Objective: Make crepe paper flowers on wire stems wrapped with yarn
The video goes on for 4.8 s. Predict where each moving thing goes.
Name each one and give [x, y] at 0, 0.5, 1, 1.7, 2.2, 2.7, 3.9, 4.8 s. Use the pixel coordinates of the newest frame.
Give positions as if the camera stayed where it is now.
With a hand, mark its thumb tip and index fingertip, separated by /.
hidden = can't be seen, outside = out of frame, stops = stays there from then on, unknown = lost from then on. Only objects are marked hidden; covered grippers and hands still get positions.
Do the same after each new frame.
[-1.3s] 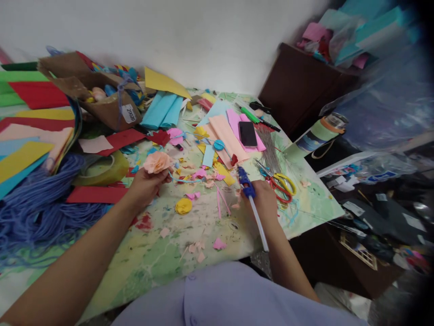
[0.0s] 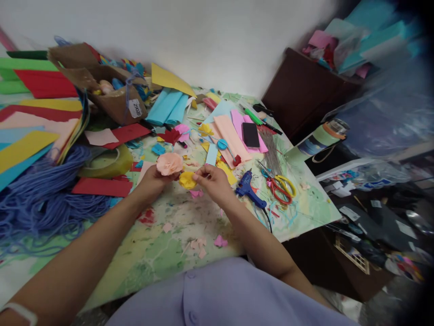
wire wreath with paper flowers: [198, 152] [198, 152] [196, 150] [196, 148] [198, 148] [201, 147] [203, 150] [207, 149]
small yellow paper rose: [187, 180] [186, 180] [184, 178] [180, 174] [184, 173] [184, 172] [182, 175] [186, 169]
left hand: [182, 173]/[180, 169] [181, 172]/[181, 168] [178, 168]/[175, 163] [174, 163]/[175, 162] [185, 173]/[182, 177] [185, 172]/[182, 174] [175, 177]/[174, 170] [183, 172]/[180, 171]
right hand: [193, 177]/[197, 181] [191, 174]/[195, 178] [192, 167]/[193, 175] [191, 174]/[190, 185] [193, 173]/[194, 184] [196, 172]/[196, 182] [193, 175]/[193, 181] [193, 176]/[194, 181]

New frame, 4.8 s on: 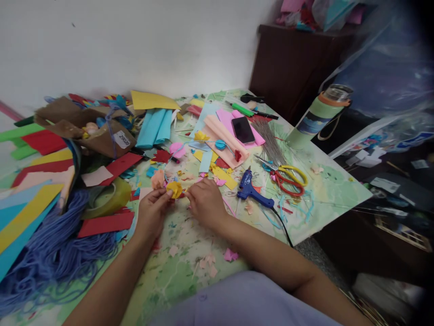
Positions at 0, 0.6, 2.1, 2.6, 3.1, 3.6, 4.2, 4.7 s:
wire wreath with paper flowers: [194, 161] [193, 161] [171, 156] [140, 148] [99, 140] [62, 137] [25, 134] [50, 134]
small yellow paper rose: [174, 189] [173, 190] [143, 179] [103, 184] [62, 182] [25, 184] outside [10, 188]
left hand: [174, 192]/[172, 191] [174, 191]/[175, 192] [160, 186]/[158, 185] [133, 183]/[129, 185] [99, 179]/[93, 184] [71, 179]/[67, 187] [42, 185]/[39, 190] [55, 181]/[56, 188]
right hand: [186, 193]/[189, 198] [184, 194]/[186, 200] [189, 189]/[185, 187] [187, 193]/[183, 194] [167, 211]/[165, 213] [153, 194]/[153, 195] [165, 183]/[169, 185] unknown

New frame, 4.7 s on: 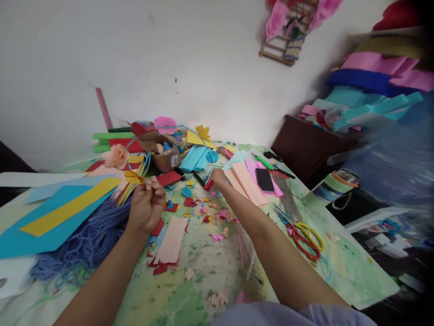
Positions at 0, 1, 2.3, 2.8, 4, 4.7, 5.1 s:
blue hot glue gun: [269, 234] [269, 234] [223, 240] [224, 240] [222, 241] [265, 232] [268, 230]
wire wreath with paper flowers: [166, 154] [204, 184] [211, 189] stops
small yellow paper rose: [134, 177] [179, 198] [192, 206] [193, 207] [192, 206] stops
left hand: [154, 180]/[150, 185] [190, 204]/[188, 205] [202, 213]/[199, 213] stops

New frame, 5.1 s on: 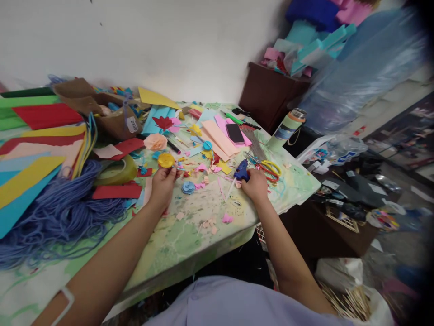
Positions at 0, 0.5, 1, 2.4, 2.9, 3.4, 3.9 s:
wire wreath with paper flowers: [181, 145] [184, 143] [186, 142] [192, 143] [192, 144] [192, 144] [185, 141]
small yellow paper rose: [165, 160] [169, 162] [170, 163] [179, 166] [180, 166] [177, 166] [168, 161]
small light blue paper rose: [188, 187] [188, 187] [187, 191] [197, 171] [194, 175] [190, 176] [185, 170]
left hand: [179, 167]/[176, 169] [182, 168]/[180, 169] [181, 168]/[179, 171] [187, 170]/[186, 171] [186, 171]/[186, 173] [185, 170]/[185, 171] [180, 166]/[178, 166]
right hand: [245, 181]/[246, 175] [200, 179]/[202, 175] [189, 189]/[190, 188] [197, 174]/[195, 172] [194, 174]/[194, 172] [195, 172]/[196, 170] [201, 162]/[201, 165]

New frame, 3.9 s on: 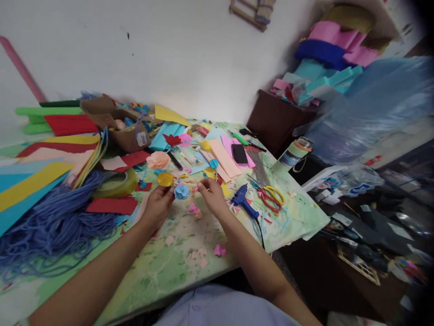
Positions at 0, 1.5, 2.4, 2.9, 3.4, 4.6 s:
wire wreath with paper flowers: [186, 161] [177, 145] [170, 143] [174, 136] [184, 138] hidden
small yellow paper rose: [165, 180] [135, 166] [111, 165] [124, 157] [138, 154] hidden
small light blue paper rose: [182, 191] [153, 179] [127, 177] [147, 172] [157, 170] hidden
left hand: [177, 187]/[176, 185] [151, 172]/[148, 172] [122, 169]/[120, 170] [142, 169]/[133, 166] [152, 167]/[146, 163] [144, 153]/[139, 150]

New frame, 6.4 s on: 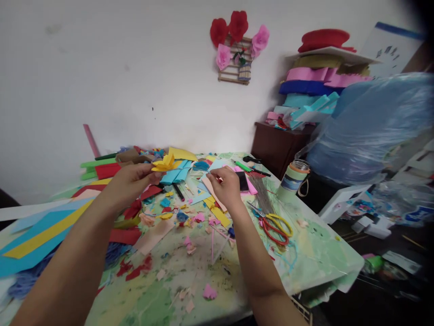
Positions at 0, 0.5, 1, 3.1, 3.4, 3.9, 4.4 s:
wire wreath with paper flowers: [170, 193] [172, 207] [173, 190] [177, 194] [178, 202] [183, 198] [184, 202]
small yellow paper rose: [166, 216] [177, 250] [177, 212] [173, 209] [165, 211] hidden hidden
small light blue paper rose: [182, 216] [196, 242] [191, 213] [185, 217] [175, 220] hidden hidden
right hand: [209, 173]/[207, 177] [211, 173]/[210, 178] [211, 172]/[212, 168] [196, 181]/[199, 193] [190, 190]/[199, 202] [189, 190]/[207, 197] [193, 190]/[203, 197]

